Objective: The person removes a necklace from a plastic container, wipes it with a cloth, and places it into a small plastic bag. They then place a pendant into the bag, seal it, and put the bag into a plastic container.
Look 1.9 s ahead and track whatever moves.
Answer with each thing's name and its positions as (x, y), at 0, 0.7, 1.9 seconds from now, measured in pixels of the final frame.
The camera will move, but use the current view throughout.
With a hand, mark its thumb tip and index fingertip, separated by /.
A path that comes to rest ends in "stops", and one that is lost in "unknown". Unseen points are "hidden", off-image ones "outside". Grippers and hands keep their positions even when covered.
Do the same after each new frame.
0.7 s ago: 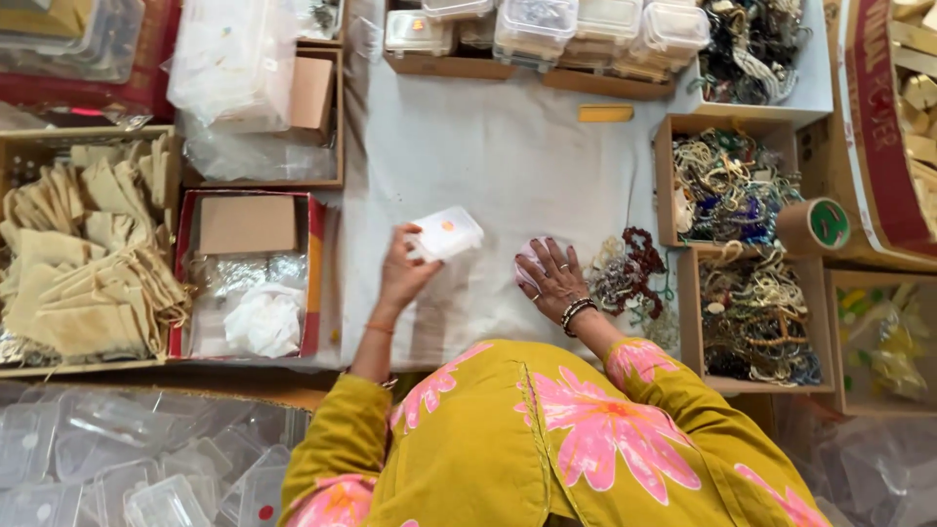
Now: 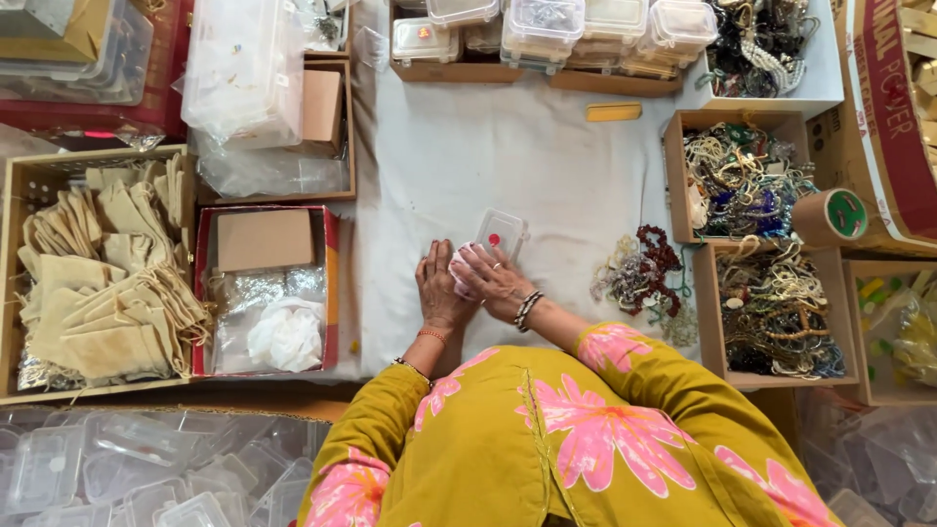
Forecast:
small clear plastic container with red sticker: (493, 246) (516, 230) (490, 251)
pale pink wiping cloth: (467, 271) (527, 207) (485, 260)
left hand: (484, 284)/(458, 249) (486, 282)/(462, 249) (500, 296)/(465, 251)
right hand: (482, 291)/(455, 265) (521, 220)/(511, 198) (486, 275)/(469, 254)

